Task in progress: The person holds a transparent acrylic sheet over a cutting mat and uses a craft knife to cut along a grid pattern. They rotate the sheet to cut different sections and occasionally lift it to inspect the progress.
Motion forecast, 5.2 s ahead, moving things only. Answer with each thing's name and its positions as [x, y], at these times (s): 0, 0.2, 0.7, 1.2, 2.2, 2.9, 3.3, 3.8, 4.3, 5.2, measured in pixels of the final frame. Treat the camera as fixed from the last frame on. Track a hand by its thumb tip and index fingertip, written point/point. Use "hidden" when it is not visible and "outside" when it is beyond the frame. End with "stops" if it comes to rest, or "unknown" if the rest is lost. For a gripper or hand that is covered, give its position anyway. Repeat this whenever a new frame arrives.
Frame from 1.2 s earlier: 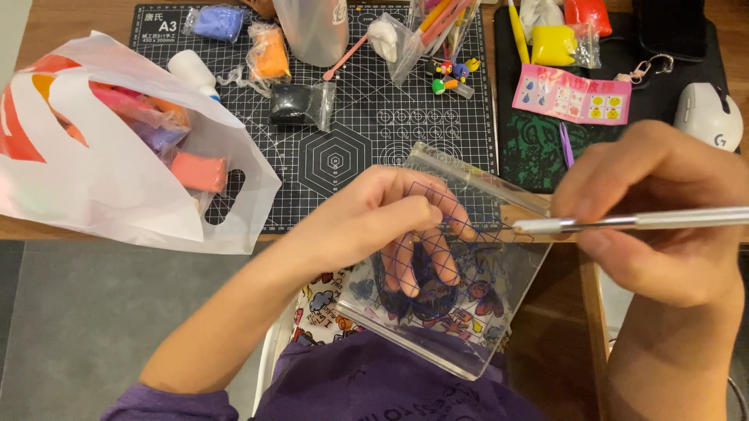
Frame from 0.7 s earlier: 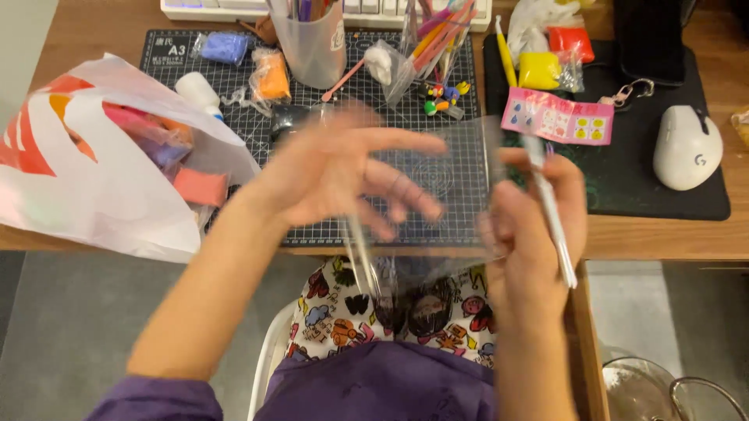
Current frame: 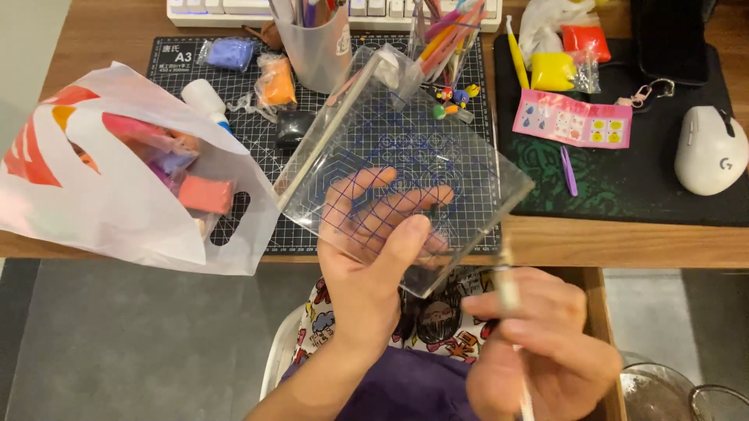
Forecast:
transparent acrylic sheet with blue grid: [400, 173] [407, 181] [405, 178] [404, 176] [402, 176] [403, 175] [403, 175] [402, 175] [396, 168] [376, 176]
silver craft knife: [514, 327] [487, 326] [482, 315] [481, 314] [480, 313] [483, 313] [480, 311] [485, 310] [545, 268] [460, 305]
left hand: [420, 219]/[391, 183] [427, 224]/[395, 181] [426, 221]/[399, 189] [428, 221]/[398, 186] [426, 220]/[394, 186] [426, 220]/[397, 186] [427, 220]/[391, 186] [425, 218]/[397, 184] [413, 205]/[389, 173] [399, 209]/[367, 184]
right hand: [506, 345]/[522, 323] [477, 317]/[493, 315] [471, 313]/[485, 313] [471, 314]/[485, 312] [466, 307]/[477, 307] [470, 307]/[482, 310] [467, 304]/[478, 306] [474, 302]/[485, 301] [529, 242]/[526, 243] [438, 276]/[452, 279]

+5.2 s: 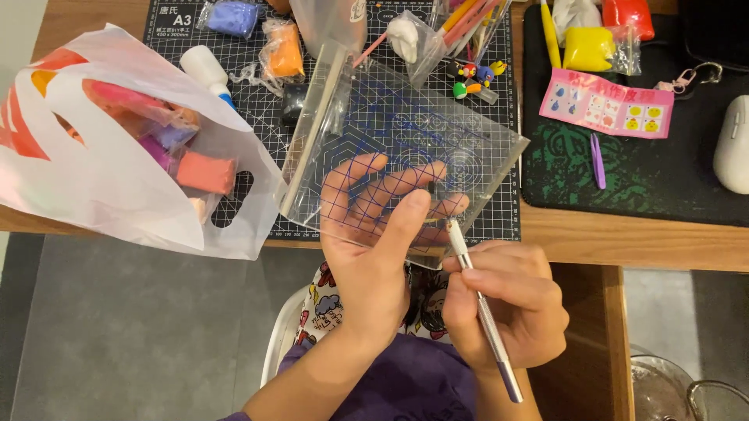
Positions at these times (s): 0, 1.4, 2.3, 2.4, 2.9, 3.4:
silver craft knife: [482, 304] [456, 304] [458, 306] [461, 305] [458, 303] [453, 307]
left hand: [420, 196]/[385, 166] [418, 195]/[376, 174] [415, 195]/[373, 173] [415, 195]/[374, 171] [415, 191]/[379, 169] [412, 194]/[372, 177]
right hand: [458, 271]/[475, 276] [441, 294]/[450, 286] [441, 290]/[452, 290] [445, 287]/[460, 292] [440, 283]/[449, 283] [437, 293]/[446, 291]

